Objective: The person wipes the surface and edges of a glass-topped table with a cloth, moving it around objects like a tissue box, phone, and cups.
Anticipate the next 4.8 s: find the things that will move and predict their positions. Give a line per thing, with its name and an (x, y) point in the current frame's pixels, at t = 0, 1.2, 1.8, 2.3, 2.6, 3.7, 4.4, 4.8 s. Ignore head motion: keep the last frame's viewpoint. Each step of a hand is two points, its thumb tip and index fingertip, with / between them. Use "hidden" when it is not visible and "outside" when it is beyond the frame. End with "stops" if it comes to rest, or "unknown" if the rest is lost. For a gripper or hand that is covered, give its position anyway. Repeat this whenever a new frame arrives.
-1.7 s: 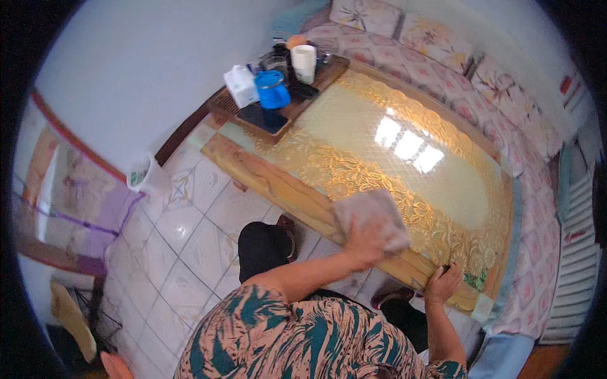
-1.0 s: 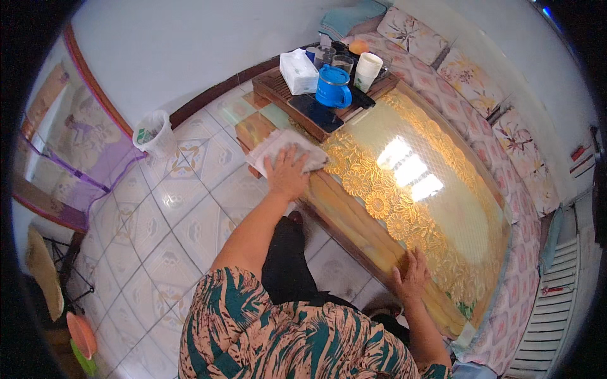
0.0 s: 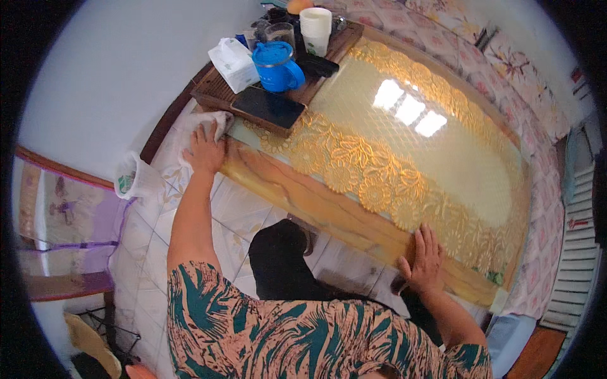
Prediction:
folded pale pink cleaning cloth: (203, 135) (394, 223) (396, 230) (439, 249) (484, 274) (502, 288) (459, 188) (504, 258)
left hand: (222, 141)/(214, 123) (357, 222)/(357, 196) (374, 232)/(368, 232) (354, 203)/(350, 194) (370, 194)/(365, 171) (365, 193)/(366, 175) (362, 198)/(363, 178) (362, 199)/(363, 178)
right hand: (402, 260)/(420, 231) (365, 258)/(385, 233) (369, 252)/(384, 228) (427, 265)/(436, 244) (469, 287)/(483, 270) (487, 287)/(503, 277) (444, 206)/(455, 183) (490, 256)/(504, 244)

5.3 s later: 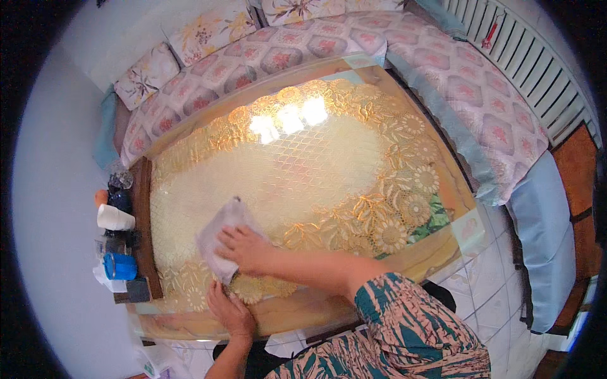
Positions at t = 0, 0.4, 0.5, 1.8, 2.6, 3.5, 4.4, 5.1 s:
folded pale pink cleaning cloth: (230, 238) (371, 115) (399, 117) (311, 288) (306, 208) (295, 303) (284, 295) (242, 292)
left hand: (232, 295)/(218, 283) (229, 299)/(215, 288) (230, 299)/(215, 288) (234, 281)/(220, 270) (241, 285)/(222, 275) (238, 278)/(223, 267) (206, 310)/(190, 302) (206, 313)/(192, 303)
right hand: (239, 260)/(219, 244) (362, 136)/(358, 112) (387, 136)/(384, 111) (320, 307)/(300, 294) (308, 235)/(293, 211) (322, 317)/(293, 307) (313, 301)/(296, 295) (254, 309)/(239, 296)

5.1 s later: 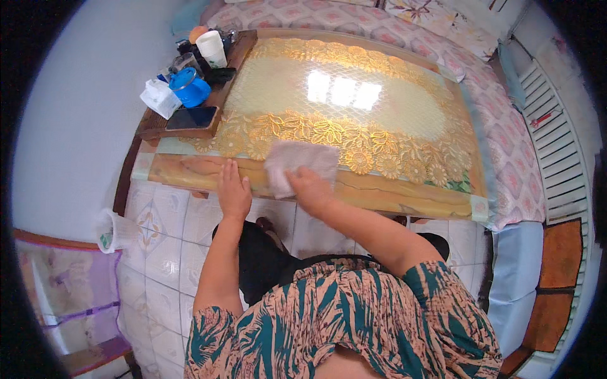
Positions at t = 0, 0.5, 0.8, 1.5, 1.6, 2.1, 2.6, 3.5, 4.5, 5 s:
folded pale pink cleaning cloth: (303, 167) (294, 173) (257, 152) (326, 115) (276, 111) (380, 142) (279, 86) (228, 170) (145, 163) (186, 201)
left hand: (244, 177)/(233, 162) (319, 190)/(305, 164) (279, 162)/(273, 143) (347, 123)/(344, 105) (299, 111)/(294, 95) (398, 165)/(403, 149) (302, 85)/(296, 74) (257, 177)/(252, 155) (157, 155)/(148, 147) (188, 197)/(183, 193)
right hand: (303, 187)/(295, 170) (379, 184)/(383, 164) (398, 182)/(408, 163) (397, 188)/(407, 168) (396, 188)/(405, 168) (397, 189)/(407, 169) (399, 193)/(409, 170) (406, 182)/(413, 164) (334, 206)/(330, 173) (334, 202)/(331, 170)

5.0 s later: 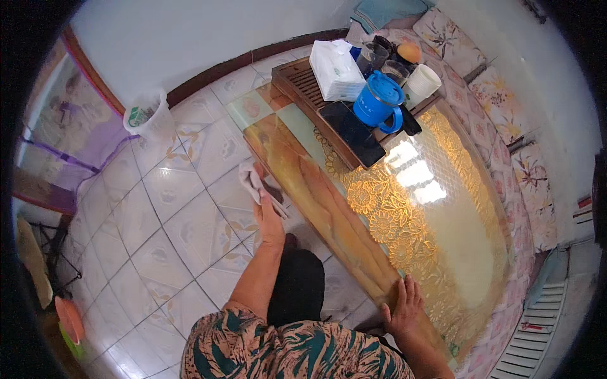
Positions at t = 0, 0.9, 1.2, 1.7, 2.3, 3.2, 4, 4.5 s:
folded pale pink cleaning cloth: (261, 188) hidden hidden (251, 188) (257, 195) (308, 233) (319, 245) (320, 261)
left hand: (269, 188)/(264, 176) (244, 151)/(252, 149) (258, 165)/(268, 162) (264, 196)/(267, 187) (253, 187)/(260, 188) (314, 220)/(315, 215) (327, 234)/(332, 231) (329, 250)/(325, 240)
right hand: (384, 305)/(403, 281) (385, 317)/(407, 292) (384, 318)/(405, 293) (378, 309)/(399, 283) (377, 301)/(398, 278) (388, 304)/(403, 288) (391, 325)/(424, 307) (395, 325)/(425, 306)

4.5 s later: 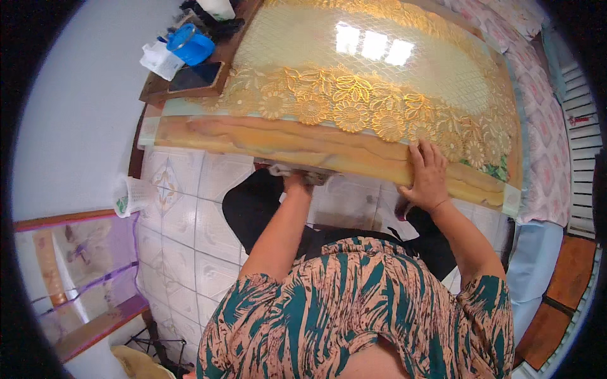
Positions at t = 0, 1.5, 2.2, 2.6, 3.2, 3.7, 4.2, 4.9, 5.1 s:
folded pale pink cleaning cloth: (301, 174) (209, 146) (271, 119) (226, 121) (164, 122) (188, 132) (360, 132) (385, 141) (427, 148)
left hand: (297, 159)/(294, 155) (205, 149)/(196, 141) (309, 139)/(297, 108) (249, 127)/(240, 107) (177, 122)/(169, 110) (206, 142)/(201, 120) (387, 160)/(385, 133) (322, 141)/(314, 120) (292, 121)/(284, 105)
right hand: (402, 185)/(414, 144) (403, 185)/(415, 145) (404, 187)/(415, 146) (408, 188)/(419, 148) (411, 195)/(422, 155) (407, 194)/(416, 153) (401, 186)/(414, 147) (412, 155)/(425, 131) (438, 162)/(461, 142)

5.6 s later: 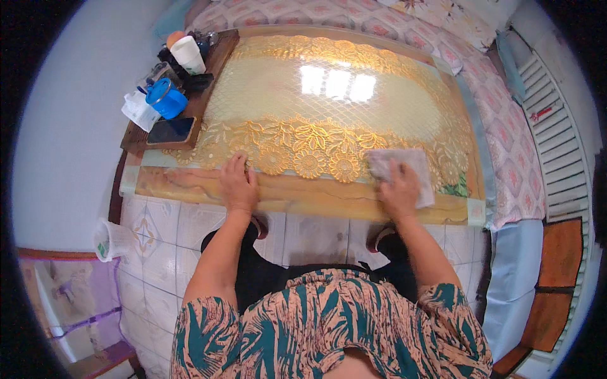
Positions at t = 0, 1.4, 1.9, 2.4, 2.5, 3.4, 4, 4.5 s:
folded pale pink cleaning cloth: (401, 174) (230, 148) (447, 169) (351, 186) (399, 186) (414, 165) (401, 195) (458, 149)
left hand: (250, 170)/(243, 156) (247, 175)/(229, 159) (243, 173)/(233, 160) (236, 164)/(226, 156) (244, 165)/(233, 154) (340, 168)/(334, 151) (343, 173)/(337, 155) (341, 178)/(336, 156)
right hand: (386, 183)/(396, 162) (227, 172)/(212, 159) (425, 163)/(434, 148) (334, 207)/(335, 184) (378, 202)/(385, 180) (398, 184)/(409, 159) (387, 221)/(389, 191) (443, 157)/(450, 141)

